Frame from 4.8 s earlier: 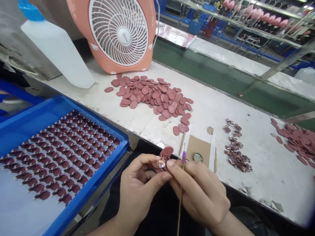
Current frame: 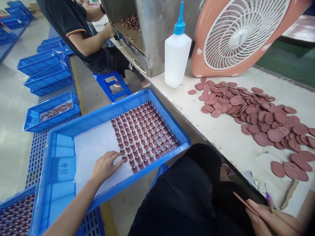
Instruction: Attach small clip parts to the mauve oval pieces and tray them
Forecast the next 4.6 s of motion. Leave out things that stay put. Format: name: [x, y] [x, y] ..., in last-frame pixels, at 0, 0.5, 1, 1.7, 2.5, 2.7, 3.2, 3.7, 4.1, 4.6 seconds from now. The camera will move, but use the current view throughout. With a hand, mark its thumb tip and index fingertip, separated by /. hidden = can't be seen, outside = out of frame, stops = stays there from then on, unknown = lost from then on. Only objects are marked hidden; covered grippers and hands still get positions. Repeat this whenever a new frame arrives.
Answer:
mauve oval piece: hidden hidden [245, 210] [249, 203] [282, 235] outside outside [270, 230] [272, 232] outside
left hand: [124, 159]/[123, 156] [123, 160]/[122, 156] [124, 157]/[122, 154] outside/[296, 217] outside outside outside outside outside outside

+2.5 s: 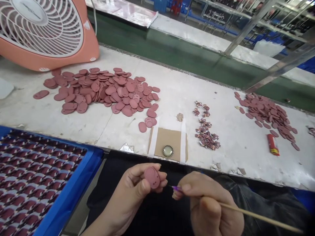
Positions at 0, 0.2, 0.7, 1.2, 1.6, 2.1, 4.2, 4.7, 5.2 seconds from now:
wooden applicator stick with purple tip: [241, 210] [225, 219] [214, 216] [231, 183] [230, 180] [218, 201] hidden [235, 150] [239, 155]
left hand: [153, 180]/[157, 167] [155, 187]/[158, 171] [155, 186]/[157, 172] [152, 179]/[154, 168] [153, 178]/[155, 166] [154, 181]/[155, 168] [155, 175]/[153, 167] unknown
right hand: [209, 204]/[187, 193] [205, 219]/[179, 200] [188, 211]/[168, 199] [188, 163]/[178, 163] [196, 170]/[181, 169] [183, 195]/[168, 189] unknown

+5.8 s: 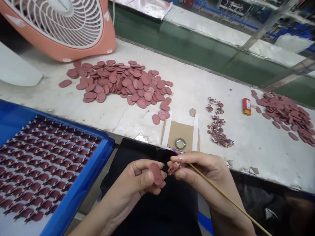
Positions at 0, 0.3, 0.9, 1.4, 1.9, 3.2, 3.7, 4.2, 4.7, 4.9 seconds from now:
wooden applicator stick with purple tip: [219, 191] [194, 191] [182, 195] [179, 192] [178, 197] [170, 215] [170, 212] [171, 209] [171, 207] [183, 208]
mauve oval piece: [156, 174] [144, 174] [140, 174] [139, 175] [139, 176] [137, 188] [128, 223] [133, 199] [135, 182] [135, 180]
small maroon and white clip part: [174, 167] [152, 168] [142, 171] [141, 171] [142, 173] [143, 195] [132, 235] [139, 219] [139, 180] [140, 175]
left hand: [156, 172]/[161, 168] [142, 169]/[150, 171] [139, 169]/[146, 176] [136, 168]/[145, 177] [138, 170]/[145, 177] [138, 183]/[148, 192] outside/[144, 211] [130, 207]/[143, 198] [133, 176]/[142, 180] [130, 171]/[142, 176]
right hand: [176, 174]/[174, 164] [153, 175]/[153, 169] [146, 176]/[138, 173] [145, 175]/[137, 173] [146, 177]/[140, 179] [150, 196]/[138, 195] unknown

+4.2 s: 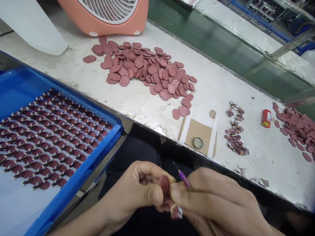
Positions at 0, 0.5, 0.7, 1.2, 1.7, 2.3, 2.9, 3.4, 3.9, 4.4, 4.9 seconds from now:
wooden applicator stick with purple tip: [206, 206] [204, 203] [223, 207] [208, 210] [215, 203] [216, 198] [214, 204] [209, 203] [208, 202] [208, 200] [218, 198]
mauve oval piece: [164, 187] [159, 172] [156, 169] [154, 172] [155, 171] [154, 166] [151, 166] [149, 166] [148, 165] [150, 166] [155, 169]
small maroon and white clip part: [174, 208] [164, 170] [162, 165] [159, 167] [160, 167] [157, 161] [154, 161] [151, 161] [151, 160] [153, 163] [162, 166]
left hand: [167, 196]/[172, 188] [158, 165]/[162, 170] [153, 160]/[162, 167] [151, 156]/[161, 171] [155, 165]/[159, 171] [153, 163]/[155, 166] [151, 161]/[155, 165] [149, 160]/[153, 165] [147, 158]/[153, 164] [149, 160]/[154, 163] [155, 164]/[161, 164]

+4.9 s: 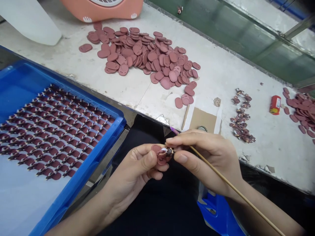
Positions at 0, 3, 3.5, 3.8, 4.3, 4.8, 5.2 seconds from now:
wooden applicator stick with purple tip: [224, 178] hidden hidden hidden [220, 173] [238, 176] [242, 174]
mauve oval piece: [159, 155] [43, 193] [46, 192] [43, 192] outside hidden hidden
small maroon and white clip part: [166, 152] [39, 195] [43, 195] [41, 194] outside hidden hidden
mauve oval piece: [179, 103] [179, 103] [179, 103] [179, 103] [179, 103] [177, 140] [193, 153]
left hand: [158, 150]/[164, 151] [58, 187]/[58, 183] [61, 185]/[60, 181] [56, 187]/[57, 183] [172, 128]/[176, 101] [180, 135]/[184, 139] [205, 161]/[202, 144]

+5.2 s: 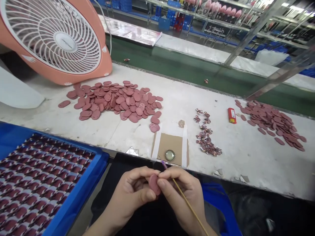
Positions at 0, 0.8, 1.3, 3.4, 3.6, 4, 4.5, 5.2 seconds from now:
wooden applicator stick with purple tip: [186, 200] [225, 174] [216, 203] [203, 206] [222, 189] [209, 172] [212, 197] hidden
mauve oval piece: [155, 184] [146, 175] [155, 179] [154, 179] [152, 177] [153, 177] [154, 179] hidden
left hand: [156, 193]/[157, 175] [143, 172]/[151, 166] [155, 178]/[158, 168] [156, 179]/[157, 169] [153, 177]/[155, 168] [155, 175]/[156, 167] [155, 179]/[157, 169] unknown
right hand: [160, 180]/[160, 180] [183, 159]/[176, 157] [193, 206]/[174, 192] [174, 195]/[162, 189] [188, 173]/[177, 170] [186, 164]/[177, 162] [179, 185]/[167, 182] [239, 105]/[217, 102]

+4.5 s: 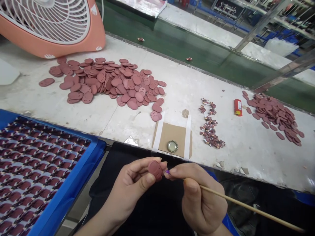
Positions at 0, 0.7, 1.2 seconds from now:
right hand: [187, 181]/[172, 177] [282, 88]/[246, 85] [203, 52]/[204, 51]

